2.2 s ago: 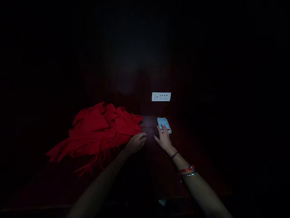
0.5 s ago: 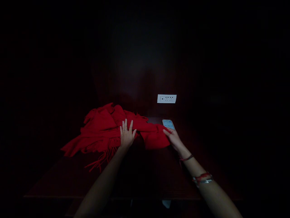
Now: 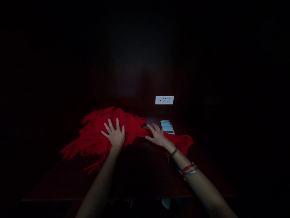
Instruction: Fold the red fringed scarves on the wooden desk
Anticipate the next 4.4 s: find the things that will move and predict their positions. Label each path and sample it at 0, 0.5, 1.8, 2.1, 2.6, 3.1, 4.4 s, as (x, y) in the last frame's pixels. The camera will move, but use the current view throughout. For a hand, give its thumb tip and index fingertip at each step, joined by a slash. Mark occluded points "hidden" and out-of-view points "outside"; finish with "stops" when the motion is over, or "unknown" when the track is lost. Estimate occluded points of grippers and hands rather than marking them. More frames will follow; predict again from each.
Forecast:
red fringed scarf: (156, 137) (164, 137) (207, 139) (174, 165) (168, 145) (152, 162) (153, 153)
left hand: (124, 126)/(117, 119) (120, 128)/(114, 121) (138, 133)/(135, 122) (148, 135)/(144, 124) (132, 136)/(134, 130) (130, 147)/(131, 136) (141, 154)/(144, 145)
right hand: (147, 137)/(148, 125) (164, 130)/(160, 126) (203, 111)/(203, 100) (167, 150)/(161, 134) (192, 135)/(189, 134) (181, 145)/(178, 137) (166, 143)/(164, 144)

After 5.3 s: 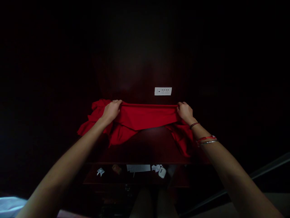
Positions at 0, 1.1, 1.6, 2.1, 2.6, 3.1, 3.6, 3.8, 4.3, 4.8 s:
red fringed scarf: (147, 118) (148, 130) (146, 130) (142, 134) (136, 124) (132, 137) (135, 142) (134, 133) (136, 128) (134, 130)
right hand: (179, 106)/(178, 106) (149, 128)/(148, 128) (151, 127)/(151, 129) (169, 131)/(167, 129) (156, 117)/(154, 117) (154, 123)/(152, 118) (152, 128)/(152, 128) (152, 119)/(154, 118) (166, 116)/(163, 115) unknown

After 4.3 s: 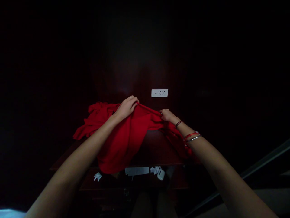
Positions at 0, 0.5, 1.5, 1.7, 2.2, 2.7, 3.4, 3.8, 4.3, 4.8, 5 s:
red fringed scarf: (133, 130) (131, 133) (127, 130) (127, 128) (124, 119) (130, 136) (134, 133) (133, 141) (136, 125) (131, 124) (123, 123)
left hand: (137, 103)/(139, 104) (132, 109)/(133, 110) (130, 103)/(131, 104) (133, 94)/(135, 95) (99, 87)/(100, 86) unknown

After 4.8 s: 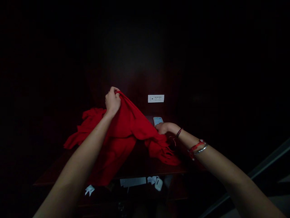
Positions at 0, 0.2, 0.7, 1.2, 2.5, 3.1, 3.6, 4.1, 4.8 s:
red fringed scarf: (127, 130) (118, 130) (125, 131) (126, 134) (122, 134) (124, 124) (127, 125) (129, 124) (136, 132)
left hand: (117, 94)/(119, 91) (104, 83)/(106, 79) (135, 95)/(135, 94) (134, 103)/(133, 104) (119, 100)/(117, 100) (87, 96)/(84, 94) (77, 102)/(71, 101) (67, 95)/(63, 94) (107, 110)/(105, 108)
right hand: (158, 136)/(157, 135) (166, 135)/(164, 134) (138, 115)/(137, 111) (143, 117)/(140, 113) (145, 138)/(145, 134) (181, 120)/(181, 119) (189, 99)/(188, 100) (199, 95)/(198, 96) (179, 111)/(178, 113)

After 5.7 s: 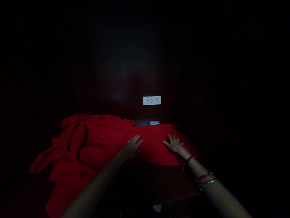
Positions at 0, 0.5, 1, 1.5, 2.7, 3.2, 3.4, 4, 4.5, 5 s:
red fringed scarf: (122, 143) (123, 146) (122, 147) (125, 146) (118, 145) (120, 148) (119, 148) (121, 147) (122, 146) (121, 144)
left hand: (142, 151)/(143, 141) (151, 152)/(151, 148) (147, 146)/(149, 146) (147, 147)/(149, 149) (151, 152)/(154, 150) (149, 148)/(150, 146) (151, 154)/(149, 145) (146, 148)/(143, 140) (146, 133)/(145, 127) (144, 133)/(142, 129)
right hand: (163, 141)/(168, 136) (166, 141)/(169, 137) (162, 162)/(159, 150) (157, 160)/(157, 151) (190, 142)/(188, 143) (196, 153)/(194, 156) (177, 137)/(175, 137) (165, 127)/(164, 128) (165, 127)/(165, 128) (164, 122)/(163, 121)

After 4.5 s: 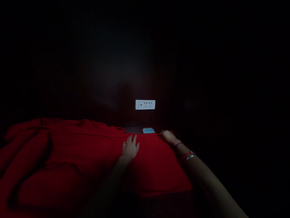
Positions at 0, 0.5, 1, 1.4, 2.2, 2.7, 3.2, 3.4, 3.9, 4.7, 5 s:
red fringed scarf: (106, 162) (105, 160) (103, 158) (105, 163) (103, 163) (101, 163) (103, 159) (102, 160) (99, 162) (99, 163) (99, 164)
left hand: (138, 143)/(137, 135) (135, 142)/(133, 137) (135, 142)/(132, 139) (142, 150)/(139, 144) (147, 167)/(143, 156) (145, 167)/(142, 155) unknown
right hand: (161, 135)/(160, 136) (159, 128)/(158, 128) (163, 142)/(164, 137) (170, 155)/(169, 151) (169, 140)/(167, 138) (168, 140)/(164, 136) (172, 141)/(169, 139) (172, 141)/(172, 141) (174, 159)/(174, 151) (193, 145)/(191, 136) (197, 152)/(190, 145)

